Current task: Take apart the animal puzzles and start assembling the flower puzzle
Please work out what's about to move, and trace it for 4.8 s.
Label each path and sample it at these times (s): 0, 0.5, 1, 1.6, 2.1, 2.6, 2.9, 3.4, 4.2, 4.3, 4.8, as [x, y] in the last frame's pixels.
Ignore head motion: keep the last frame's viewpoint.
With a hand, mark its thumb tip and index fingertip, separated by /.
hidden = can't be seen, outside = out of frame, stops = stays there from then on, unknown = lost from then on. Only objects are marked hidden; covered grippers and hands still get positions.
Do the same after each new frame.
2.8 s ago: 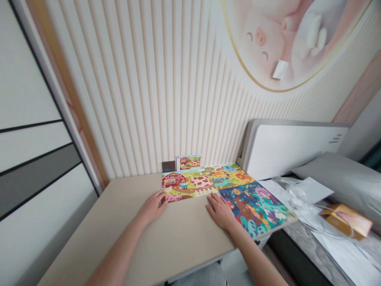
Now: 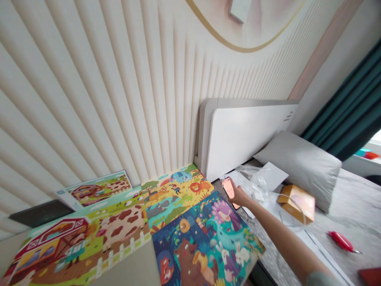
black smartphone: [230, 191] [230, 185] [203, 203] [198, 208] [202, 210] [204, 211] [205, 212] [208, 214] [206, 216] stops
right hand: [230, 201]/[232, 180] [230, 195]/[233, 171] [203, 221]/[214, 176] [211, 230]/[215, 186] [213, 226]/[215, 187] [215, 227]/[216, 188] [216, 228]/[217, 189] [218, 224]/[218, 189] [216, 230]/[216, 190] [216, 229]/[216, 190] [216, 224]/[216, 190]

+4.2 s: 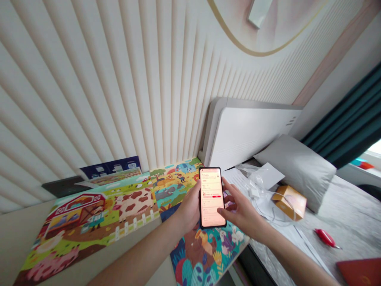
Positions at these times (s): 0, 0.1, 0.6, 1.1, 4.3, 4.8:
black smartphone: [212, 197] [212, 197] [212, 197] [213, 199] [219, 183] hidden
right hand: [219, 208]/[221, 177] [220, 207]/[221, 177] [219, 204]/[221, 177] [219, 206]/[221, 179] [221, 184]/[222, 181] [259, 218]/[254, 212]

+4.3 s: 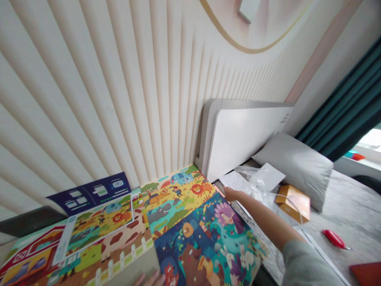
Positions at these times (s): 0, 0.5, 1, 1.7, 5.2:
right hand: [222, 193]/[222, 188] [268, 231]/[261, 223] [256, 246]/[250, 231] [255, 248]/[251, 230] [256, 247]/[254, 232]

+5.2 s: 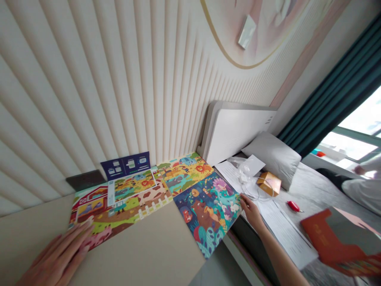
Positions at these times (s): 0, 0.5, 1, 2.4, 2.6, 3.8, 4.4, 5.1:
puzzle reference picture card: [132, 186] [132, 186] [132, 186] [121, 187] [121, 192] stops
pale cloud corner puzzle piece: hidden hidden hidden [21, 268] [21, 268] [37, 264] [36, 263] [33, 265]
blue-green corner puzzle piece: hidden hidden hidden [145, 204] [145, 204] [145, 204] [145, 204] [159, 196]
right hand: [241, 201]/[240, 195] [241, 199]/[240, 193] [235, 194]/[234, 186] [131, 175]/[124, 169] [137, 202]/[136, 198] [145, 209]/[139, 203] [144, 215]/[140, 210] [149, 207]/[155, 196]

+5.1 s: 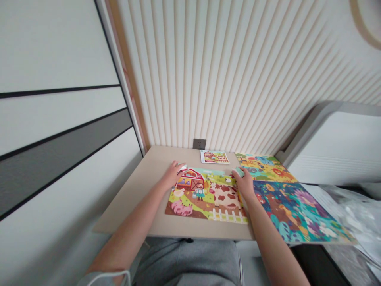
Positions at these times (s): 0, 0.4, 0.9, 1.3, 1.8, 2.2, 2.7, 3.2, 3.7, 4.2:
pale cloud corner puzzle piece: [183, 168] [183, 168] [183, 168] [202, 177] [201, 178] [201, 179] [201, 179] hidden hidden hidden
blue-green corner puzzle piece: [238, 172] [236, 172] [236, 168] [215, 170] [212, 174] [211, 175] [209, 180] [207, 182] [212, 176] [206, 183]
left hand: [183, 172]/[187, 165] [184, 172]/[187, 165] [184, 170]/[188, 165] [205, 179]/[206, 174] [206, 181]/[205, 178] [205, 181]/[206, 179] [204, 182]/[206, 179] [201, 181]/[204, 177] stops
right hand: [234, 172]/[236, 169] [230, 177]/[231, 173] [233, 172]/[233, 173] [213, 174]/[211, 173] [214, 176]/[211, 178] [213, 177]/[214, 179] [214, 182]/[211, 182] [213, 184]/[210, 185] [215, 178]/[216, 177] [212, 185]/[209, 185]

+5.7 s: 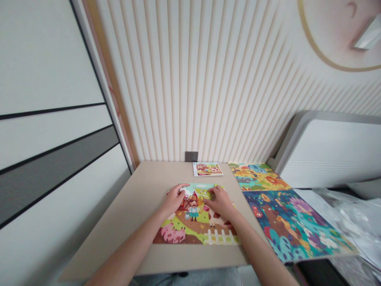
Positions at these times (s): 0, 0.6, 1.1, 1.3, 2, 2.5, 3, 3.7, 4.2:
green pasture puzzle pieces: [206, 193] [212, 186] [219, 179] [219, 176] [206, 188] [187, 187] [173, 179] [170, 180] [170, 180]
left hand: [186, 191]/[190, 186] [186, 191]/[189, 186] [186, 191]/[189, 186] [185, 191]/[189, 186] [188, 194]/[191, 186] [186, 189]/[185, 179] [172, 179]/[170, 172] [187, 188]/[186, 181] [186, 187]/[186, 186]
right hand: [205, 200]/[209, 193] [212, 190]/[214, 183] [220, 178]/[220, 174] [220, 178]/[220, 170] [206, 190]/[205, 181] [197, 193]/[195, 183] [197, 195]/[196, 184] [201, 191]/[200, 181] [203, 189]/[200, 189]

